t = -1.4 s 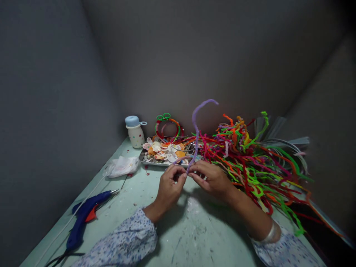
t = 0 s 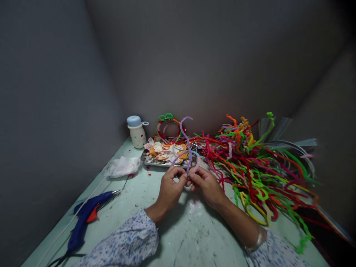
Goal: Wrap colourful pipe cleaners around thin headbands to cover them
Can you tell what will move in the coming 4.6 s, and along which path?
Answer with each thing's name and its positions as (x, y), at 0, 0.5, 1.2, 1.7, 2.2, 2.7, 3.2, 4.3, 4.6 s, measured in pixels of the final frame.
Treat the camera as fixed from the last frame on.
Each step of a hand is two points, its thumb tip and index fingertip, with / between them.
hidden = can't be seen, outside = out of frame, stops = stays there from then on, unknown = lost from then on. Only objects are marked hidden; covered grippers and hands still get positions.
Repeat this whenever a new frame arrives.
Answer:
purple pipe cleaner: (188, 141) (192, 142) (192, 148) (181, 150) (181, 149) (177, 154) (173, 149) (173, 156) (172, 157)
left hand: (185, 174)/(187, 178) (186, 175)/(188, 177) (186, 176)/(188, 176) (188, 176)/(189, 178) (188, 176)/(190, 179) (188, 179)/(191, 180) (189, 182)/(194, 180) (184, 174)/(188, 171) (185, 174)/(190, 171)

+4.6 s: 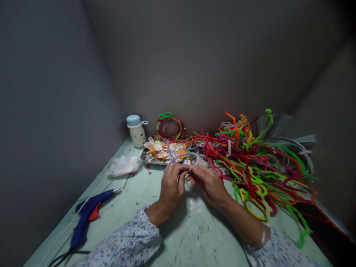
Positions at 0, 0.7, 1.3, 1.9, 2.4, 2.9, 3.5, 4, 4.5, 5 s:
thin headband wrapped in pastel pipe cleaners: (191, 154) (191, 154) (190, 153) (191, 152) (192, 151) (192, 151) (194, 147) (197, 143) (197, 148) (196, 149)
purple pipe cleaner: (172, 155) (173, 154) (174, 153) (172, 154) (173, 155) (174, 153) (177, 157) (179, 158) stops
left hand: (184, 172)/(190, 169) (184, 171)/(188, 172) (185, 172)/(188, 175) (185, 171)/(189, 173) (187, 170)/(190, 171) (189, 165)/(188, 165) (192, 167)/(192, 176) (196, 173)/(197, 179) (189, 172)/(191, 170) (187, 172)/(189, 172)
right hand: (193, 167)/(188, 170) (192, 167)/(187, 171) (191, 168)/(189, 174) (190, 168)/(190, 172) (191, 168)/(190, 169) (196, 163)/(195, 166) (195, 165)/(193, 167) (194, 166)/(192, 168) (192, 167)/(191, 170) (191, 169)/(190, 172)

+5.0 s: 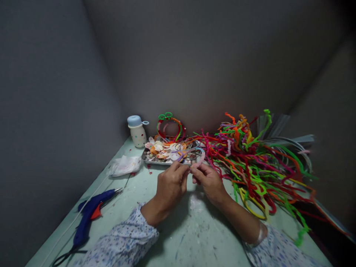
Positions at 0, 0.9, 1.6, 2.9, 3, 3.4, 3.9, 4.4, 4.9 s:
thin headband wrapped in pastel pipe cleaners: (196, 149) (197, 153) (197, 157) (195, 153) (195, 153) (196, 153) (196, 151) (195, 153) (195, 154)
purple pipe cleaner: (181, 157) (184, 162) (181, 158) (181, 157) (181, 157) (182, 156) (177, 154) (175, 153) (175, 151)

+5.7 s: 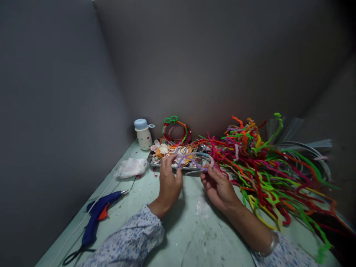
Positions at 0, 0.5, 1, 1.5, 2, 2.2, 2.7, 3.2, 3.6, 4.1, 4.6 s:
thin headband wrapped in pastel pipe cleaners: (201, 154) (202, 153) (204, 152) (204, 152) (201, 155) (200, 157) (199, 163) (195, 163) (195, 163) (194, 157) (194, 153)
purple pipe cleaner: (179, 154) (180, 165) (178, 166) (182, 170) (167, 177) (166, 178) (164, 182) (163, 182) (163, 181) (163, 177) (163, 181)
left hand: (179, 168)/(179, 156) (182, 168)/(184, 165) (184, 168)/(185, 163) (187, 171)/(189, 163) (199, 177)/(197, 170) (200, 177)/(200, 173) (197, 176)/(199, 174) (195, 175)/(197, 173) (193, 176)/(194, 173) (197, 174)/(192, 166) (198, 176)/(199, 175)
right hand: (208, 168)/(207, 165) (209, 170)/(208, 167) (211, 166)/(213, 163) (211, 167)/(213, 164) (207, 170)/(205, 168) (204, 173)/(202, 171) (204, 170)/(201, 176) (201, 176)/(194, 169) (202, 177)/(195, 173) (203, 176)/(199, 173) (204, 178)/(200, 175)

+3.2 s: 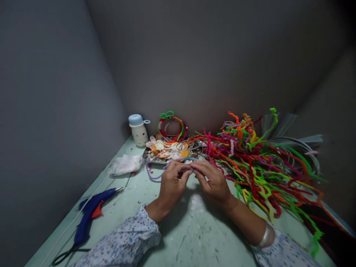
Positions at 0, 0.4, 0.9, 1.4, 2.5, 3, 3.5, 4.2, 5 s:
thin headband wrapped in pastel pipe cleaners: (190, 159) (190, 159) (189, 153) (189, 149) (191, 147) (194, 145) (195, 147) (197, 146) (198, 155)
purple pipe cleaner: (157, 178) (158, 178) (158, 174) (157, 177) (156, 179) (142, 198) (142, 199) (143, 198) (178, 188)
left hand: (190, 171)/(192, 169) (188, 172)/(189, 169) (192, 170)/(187, 162) (193, 171)/(194, 171) (191, 171)/(192, 172) (193, 173)/(193, 175) (189, 175)/(190, 172) (191, 167)/(191, 177) (190, 170)/(189, 179)
right hand: (196, 172)/(189, 165) (197, 173)/(190, 168) (198, 172)/(194, 168) (199, 173)/(195, 171) (198, 174)/(193, 171) (198, 175)/(193, 171) (198, 173)/(193, 169) (197, 175)/(192, 171) (213, 163)/(212, 170)

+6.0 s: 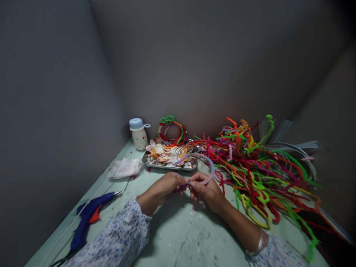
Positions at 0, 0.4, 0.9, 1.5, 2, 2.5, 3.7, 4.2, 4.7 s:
thin headband wrapped in pastel pipe cleaners: (206, 157) (210, 155) (208, 149) (203, 152) (206, 147) (203, 149) (196, 150) (194, 152) (190, 155)
purple pipe cleaner: (173, 194) (180, 188) (139, 198) (139, 199) (138, 203) (149, 193) (142, 185) (145, 177) (146, 187)
left hand: (190, 180)/(187, 189) (191, 179)/(186, 189) (191, 175)/(184, 183) (189, 177)/(184, 184) (186, 182)/(187, 180) (190, 181)/(189, 182) (189, 183)/(189, 183) (187, 184)/(189, 187) (186, 190)/(189, 195)
right hand: (191, 182)/(191, 184) (190, 184)/(192, 185) (188, 180)/(190, 181) (190, 183)/(188, 184) (191, 179)/(192, 180) (191, 179)/(192, 181) (191, 183)/(193, 183) (192, 187)/(194, 186) (192, 194)/(193, 191)

